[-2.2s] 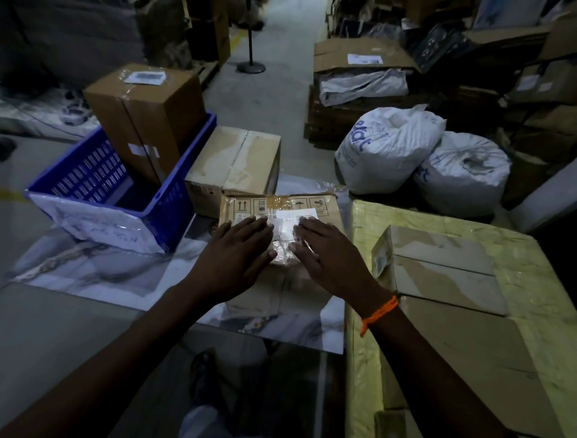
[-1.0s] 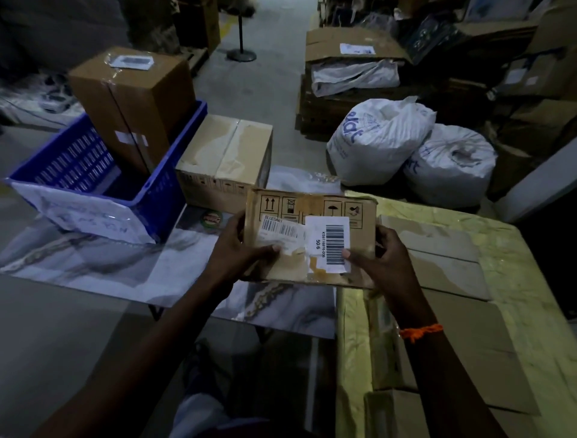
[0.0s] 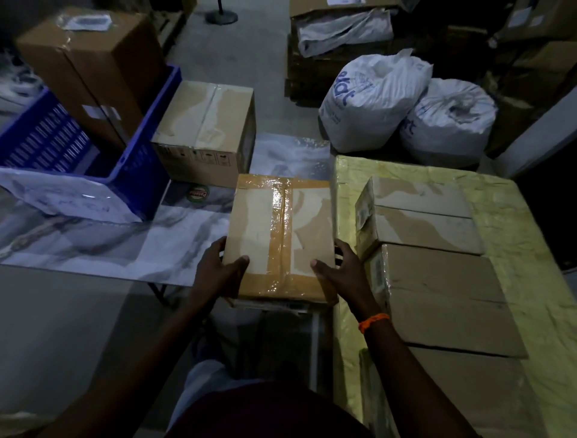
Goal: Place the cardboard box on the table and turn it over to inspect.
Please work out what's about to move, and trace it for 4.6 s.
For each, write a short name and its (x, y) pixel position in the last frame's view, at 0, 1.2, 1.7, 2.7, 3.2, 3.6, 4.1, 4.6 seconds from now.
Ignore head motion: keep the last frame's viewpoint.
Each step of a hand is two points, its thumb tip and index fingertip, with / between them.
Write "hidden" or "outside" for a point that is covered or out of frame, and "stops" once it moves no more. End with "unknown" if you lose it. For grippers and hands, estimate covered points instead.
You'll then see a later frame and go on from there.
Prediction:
worn cardboard box with brown tape and barcode labels: (281, 240) (284, 205) (284, 202) (284, 202) (309, 180) (307, 198) (295, 166) (285, 138)
left hand: (251, 255)/(233, 239) (233, 217)/(224, 203) (277, 215)/(276, 195) (269, 178)/(249, 154) (280, 172)/(245, 136) (271, 212)/(260, 189) (254, 192)/(255, 187) (241, 163)/(241, 153)
right hand: (310, 262)/(329, 239) (352, 221)/(346, 213) (290, 208)/(299, 187) (304, 171)/(328, 144) (338, 166)/(377, 139) (333, 231)/(364, 197) (304, 199)/(335, 178) (294, 159)/(321, 144)

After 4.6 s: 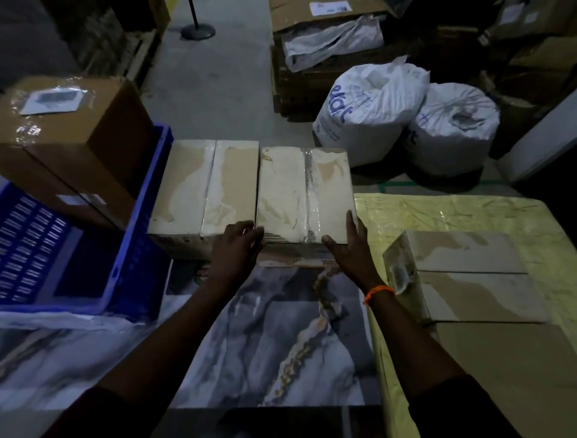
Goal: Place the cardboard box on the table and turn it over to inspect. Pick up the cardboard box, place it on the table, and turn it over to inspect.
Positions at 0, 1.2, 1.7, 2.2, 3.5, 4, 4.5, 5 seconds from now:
worn cardboard box with brown tape and barcode labels: (304, 200) (283, 406) stops
left hand: (259, 246)/(258, 234) (438, 415)/(443, 408) unknown
right hand: (323, 237)/(350, 211) outside unknown

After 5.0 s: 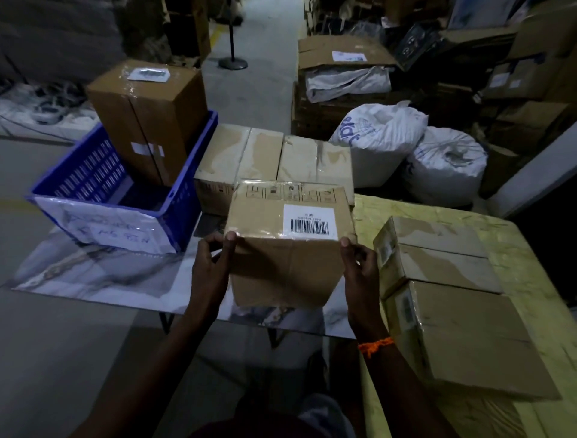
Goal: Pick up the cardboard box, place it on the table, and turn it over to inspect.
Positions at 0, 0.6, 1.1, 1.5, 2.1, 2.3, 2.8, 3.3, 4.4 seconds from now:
brown PICO cardboard box with clear tape: (288, 240) (290, 244) (271, 250) (267, 300) (264, 296) (264, 295) (272, 286) (298, 241) (312, 245)
left hand: (231, 234)/(229, 238) (249, 221)/(243, 213) (224, 264)/(216, 232) (193, 287)/(201, 272) (218, 307)/(218, 296) (222, 292)/(217, 285) (246, 249)/(232, 239) (233, 223)/(236, 227) (256, 246)/(240, 230)
right hand: (344, 239)/(347, 244) (333, 230)/(342, 222) (330, 237)/(326, 237) (344, 263)/(323, 266) (305, 319)/(305, 311) (308, 301)/(311, 292) (309, 256)/(320, 246) (366, 239)/(351, 242) (379, 245)/(369, 242)

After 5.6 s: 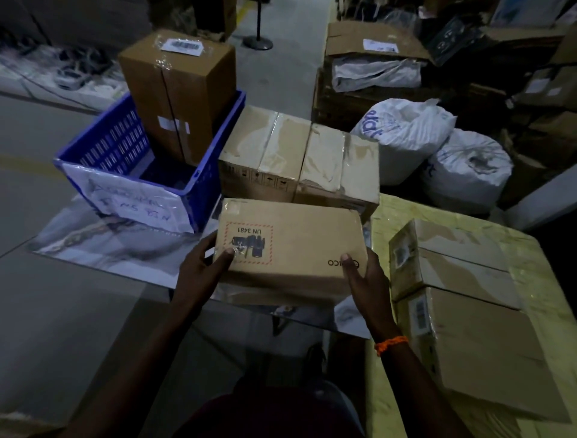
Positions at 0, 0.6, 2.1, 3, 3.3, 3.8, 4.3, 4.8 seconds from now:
brown PICO cardboard box with clear tape: (290, 250) (296, 242) (293, 274) (316, 244) stops
left hand: (232, 249)/(224, 232) (247, 239)/(234, 212) (253, 225)/(251, 219) (260, 235)/(250, 222) (256, 244)/(248, 229) (307, 245)/(305, 225) (305, 243)/(305, 224) (293, 237)/(290, 210)
right hand: (345, 255)/(353, 249) (352, 241)/(359, 235) (345, 235)/(351, 238) (382, 264)/(397, 254) (374, 269)/(389, 257) (314, 241)/(317, 224) (318, 242)/(317, 225) (340, 241)/(346, 215)

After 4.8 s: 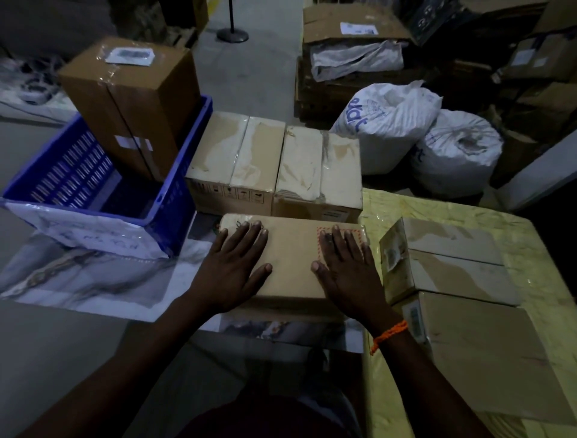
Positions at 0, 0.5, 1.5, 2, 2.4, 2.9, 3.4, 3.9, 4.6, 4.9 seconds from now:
brown PICO cardboard box with clear tape: (292, 264) (293, 266) (280, 291) (281, 284) (281, 284) (281, 284) (284, 286) (283, 286) (282, 279) (283, 276)
left hand: (266, 264)/(262, 231) (259, 252)/(235, 218) (216, 313)/(207, 295) (272, 296)/(269, 265) (274, 296)/(270, 264) (258, 311)/(240, 269) (260, 286)/(229, 245) (233, 249)/(224, 240) (226, 284)/(209, 256) (275, 287)/(281, 261)
right hand: (318, 262)/(324, 231) (339, 241)/(349, 239) (334, 323)/(354, 303) (282, 288)/(295, 258) (284, 287)/(295, 258) (300, 312)/(326, 277) (309, 277)/(341, 252) (338, 251)/(357, 242) (343, 288)/(361, 272) (290, 285)/(294, 257)

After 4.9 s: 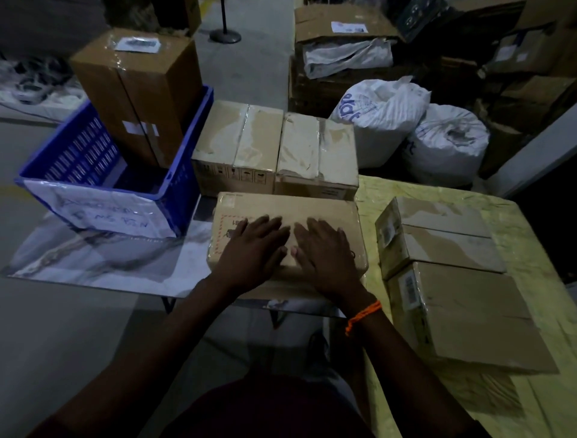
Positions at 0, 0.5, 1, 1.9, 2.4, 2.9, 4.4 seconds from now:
brown PICO cardboard box with clear tape: (288, 242) (288, 242) (288, 242) (279, 241) (281, 250) (284, 245) (310, 245)
left hand: (283, 247)/(287, 227) (281, 243)/(282, 217) (265, 227)/(255, 196) (230, 239)/(209, 221) (230, 268)/(214, 250) (278, 243)/(273, 221) (274, 259)/(254, 232)
right hand: (296, 247)/(298, 224) (297, 240)/(301, 217) (310, 232)/(326, 202) (338, 233)/(355, 233) (322, 275)/(347, 260) (286, 239)/(302, 218) (340, 254)/(363, 235)

